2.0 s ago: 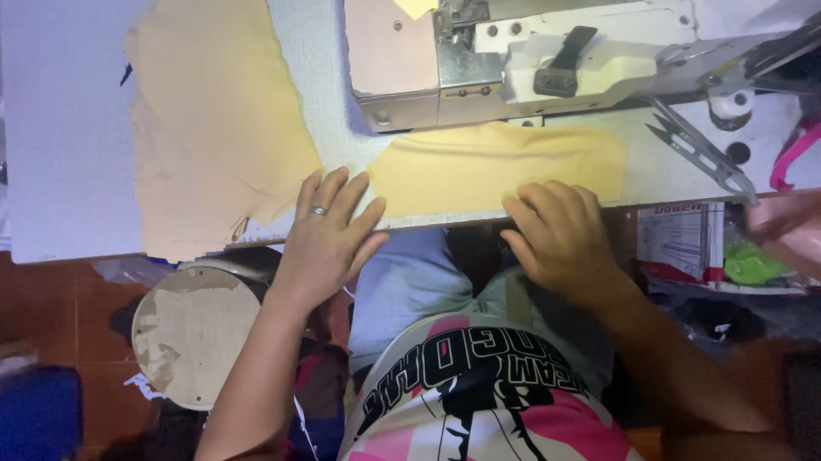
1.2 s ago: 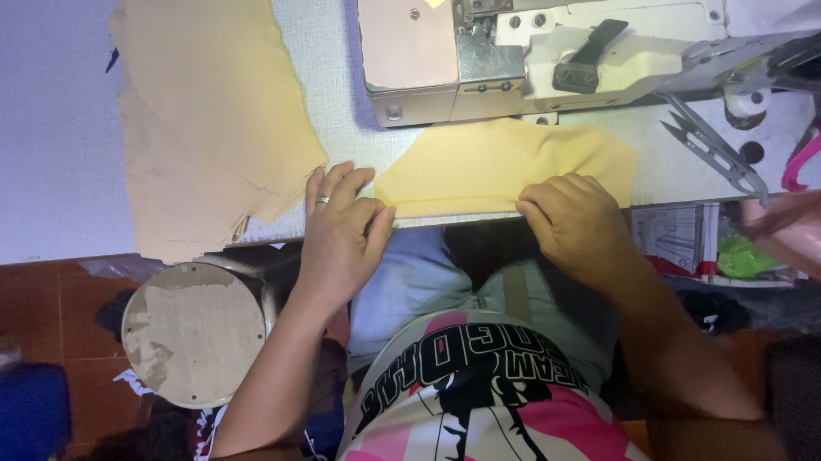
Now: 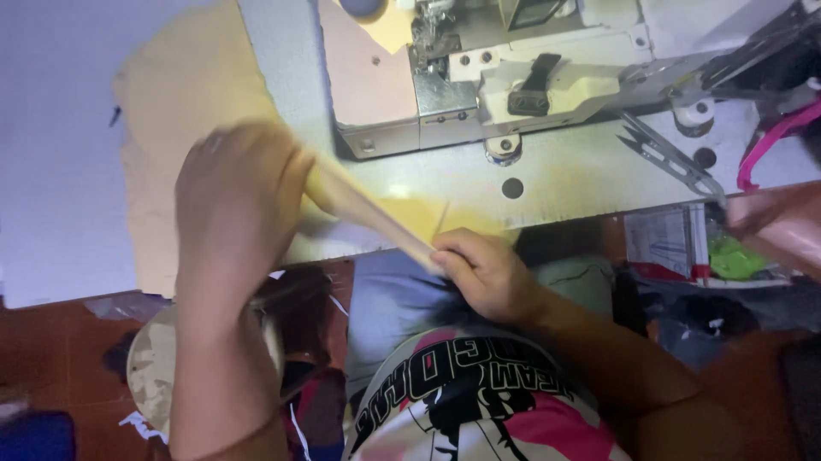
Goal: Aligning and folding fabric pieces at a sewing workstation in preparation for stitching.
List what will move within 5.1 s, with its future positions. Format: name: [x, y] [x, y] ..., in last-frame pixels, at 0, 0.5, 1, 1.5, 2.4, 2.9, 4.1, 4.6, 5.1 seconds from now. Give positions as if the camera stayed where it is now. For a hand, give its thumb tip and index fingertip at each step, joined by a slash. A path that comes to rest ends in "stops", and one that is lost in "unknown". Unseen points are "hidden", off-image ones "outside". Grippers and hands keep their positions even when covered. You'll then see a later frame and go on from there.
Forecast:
pale yellow fabric piece: [378, 215] [438, 195] [451, 179] [447, 161] [435, 175] [423, 154] [404, 117] stops
left hand: [300, 152]/[277, 188] [423, 77]/[421, 89] [493, 150]/[453, 86] [482, 114]/[440, 52] [482, 104]/[445, 48] [390, 81]/[389, 52] [431, 225]/[436, 192] [449, 251]/[448, 241] [447, 270]/[451, 257]
right hand: [438, 257]/[433, 259] [458, 223]/[452, 223] [459, 223]/[453, 222] [464, 197]/[456, 199] [455, 214]/[449, 211] [456, 222]/[450, 224] [454, 232]/[451, 237] [454, 245]/[458, 258] [445, 253]/[455, 229]

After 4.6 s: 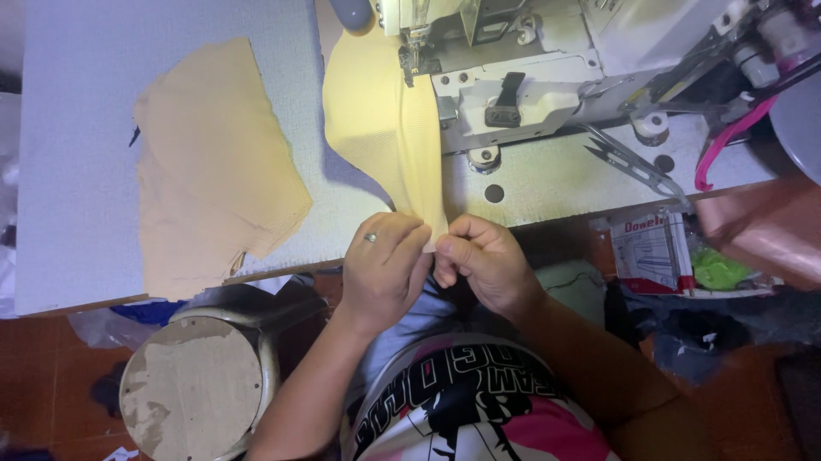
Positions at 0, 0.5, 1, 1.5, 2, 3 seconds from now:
pale yellow fabric piece: [391, 128] [389, 127] [400, 136] [393, 104] [386, 87] [359, 50]
left hand: [435, 241]/[433, 231] [432, 254]/[436, 243] [404, 145]/[386, 131] [385, 93]/[375, 68] [368, 42]/[376, 25] outside
right hand: [440, 241]/[444, 252] [431, 245]/[440, 223] [440, 266]/[431, 264] [439, 184]/[424, 178] [423, 112]/[419, 108] [453, 209]/[459, 189]

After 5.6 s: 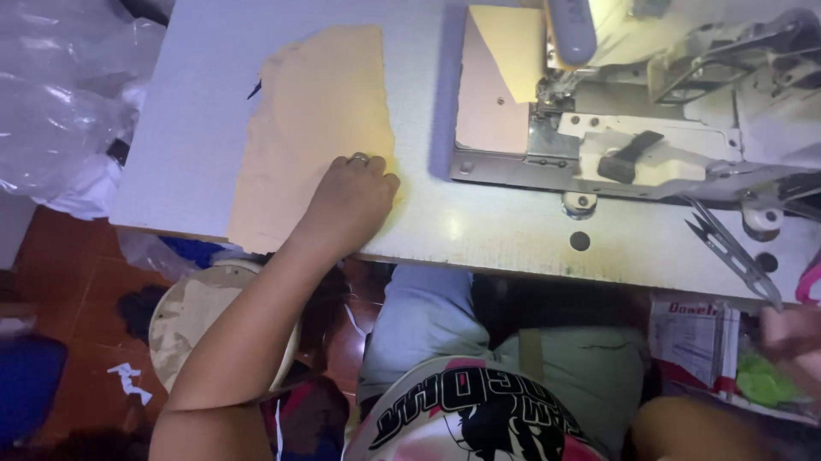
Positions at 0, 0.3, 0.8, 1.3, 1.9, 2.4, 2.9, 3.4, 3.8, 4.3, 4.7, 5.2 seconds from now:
pale yellow fabric piece: [331, 115] [331, 115] [331, 122] [330, 131] [306, 175] [521, 182] [544, 233] [554, 235] [550, 232] [554, 232] [555, 232] [459, 245]
left hand: [380, 193]/[379, 196] [379, 196]/[376, 202] [383, 199]/[382, 206] [358, 190]/[366, 194] [221, 156]/[221, 150] [400, 154]/[404, 153] [459, 244]/[461, 235] [462, 268]/[456, 258] [458, 247]/[447, 248] [456, 246]/[445, 249] [463, 268]/[463, 259] [478, 136]/[480, 138]
right hand: outside/[622, 433] [539, 361]/[515, 328] [444, 214]/[430, 195] [449, 217]/[434, 201] [342, 152]/[328, 131] [639, 223]/[620, 204] [606, 275]/[621, 242] [565, 282]/[568, 271] [570, 265]/[571, 267] [570, 260]/[568, 259] [562, 274]/[565, 258] [505, 275]/[499, 276]

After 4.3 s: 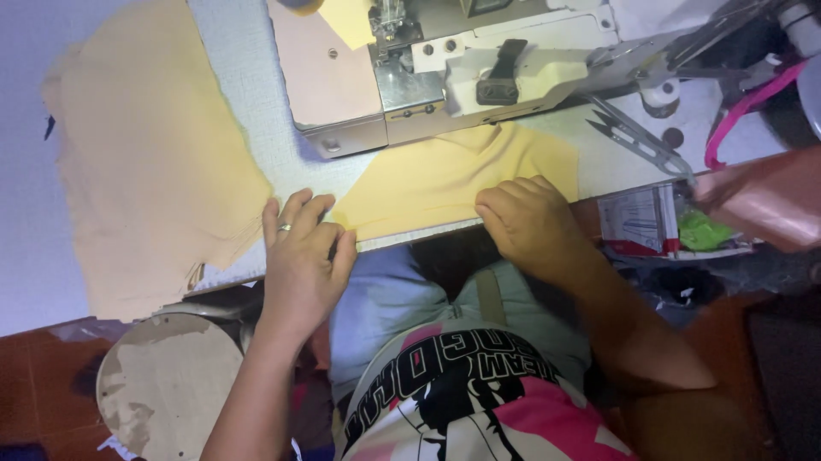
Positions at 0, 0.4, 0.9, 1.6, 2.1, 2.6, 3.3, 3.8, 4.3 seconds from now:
pale yellow fabric piece: [455, 179] [452, 182] [353, 237] [411, 184] [413, 172] [416, 164] [401, 147] [375, 116] [363, 110]
left hand: [353, 234]/[342, 240] [365, 258]/[361, 247] [307, 108]/[312, 110] [455, 145]/[406, 85] [448, 120]/[400, 56] [454, 107]/[405, 44] [371, 94]/[358, 80] [308, 30]/[310, 8] [401, 226]/[399, 186]
right hand: [477, 206]/[477, 205] [470, 228]/[469, 209] [407, 254]/[401, 255] [430, 225]/[422, 220] [441, 209]/[434, 206] [443, 203]/[435, 200] [435, 231]/[430, 235] [412, 179]/[411, 176] [421, 218]/[419, 228]

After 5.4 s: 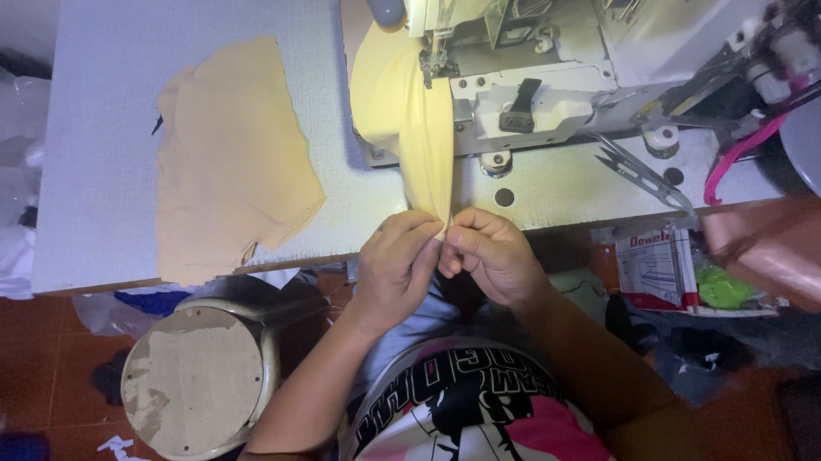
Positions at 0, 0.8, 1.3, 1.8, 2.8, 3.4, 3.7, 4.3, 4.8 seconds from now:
pale yellow fabric piece: [410, 122] [413, 120] [410, 99] [399, 73] [383, 42] stops
pale yellow fabric piece: [244, 143] [244, 143] [244, 143] [244, 143] [242, 143] [263, 157] [326, 233] [470, 204] [466, 204]
left hand: [441, 237]/[443, 229] [420, 128]/[402, 113] [395, 70]/[397, 51] [370, 15]/outside [293, 195]/[293, 207] [248, 207]/[248, 210] [186, 182]/[190, 180] [390, 241]/[395, 224] [383, 256]/[379, 231]
right hand: [451, 232]/[451, 237] [447, 237]/[439, 230] [439, 148]/[436, 146] [433, 123]/[434, 95] [425, 219]/[420, 210] [275, 182]/[253, 162] [409, 223]/[397, 226] [528, 246]/[533, 202] [486, 253]/[488, 222]

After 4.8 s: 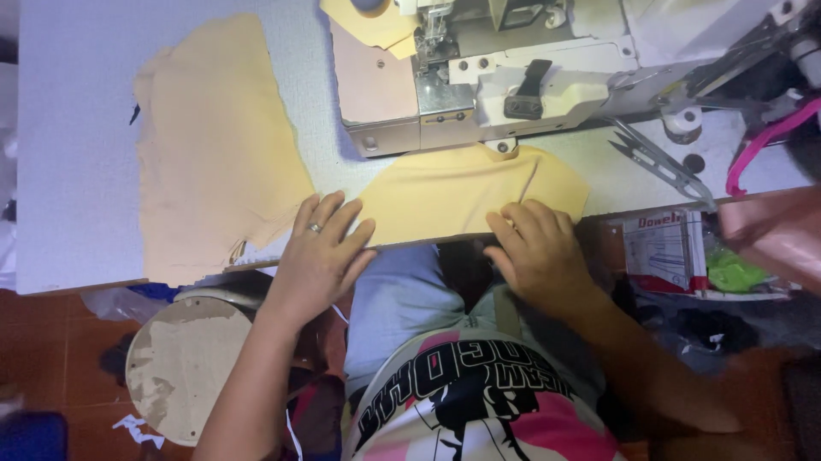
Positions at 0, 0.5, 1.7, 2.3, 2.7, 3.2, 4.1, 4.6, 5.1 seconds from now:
pale yellow fabric piece: [468, 192] [454, 192] [463, 192] [413, 218] [431, 186] [442, 186] [434, 178] [434, 176] [420, 156]
left hand: [378, 252]/[373, 226] [368, 232]/[361, 231] [373, 250]/[370, 242] [389, 93]/[397, 93] [433, 101]/[426, 83] [480, 132]/[450, 86] [474, 104]/[447, 62] [470, 103]/[446, 62] [397, 89]/[392, 67]
right hand: [488, 247]/[491, 214] [493, 223]/[499, 224] [481, 231]/[482, 215] [445, 245]/[442, 244] [452, 222]/[448, 222] [464, 234]/[460, 232] [453, 211]/[450, 211] [443, 217]/[447, 215] [451, 230]/[444, 240]

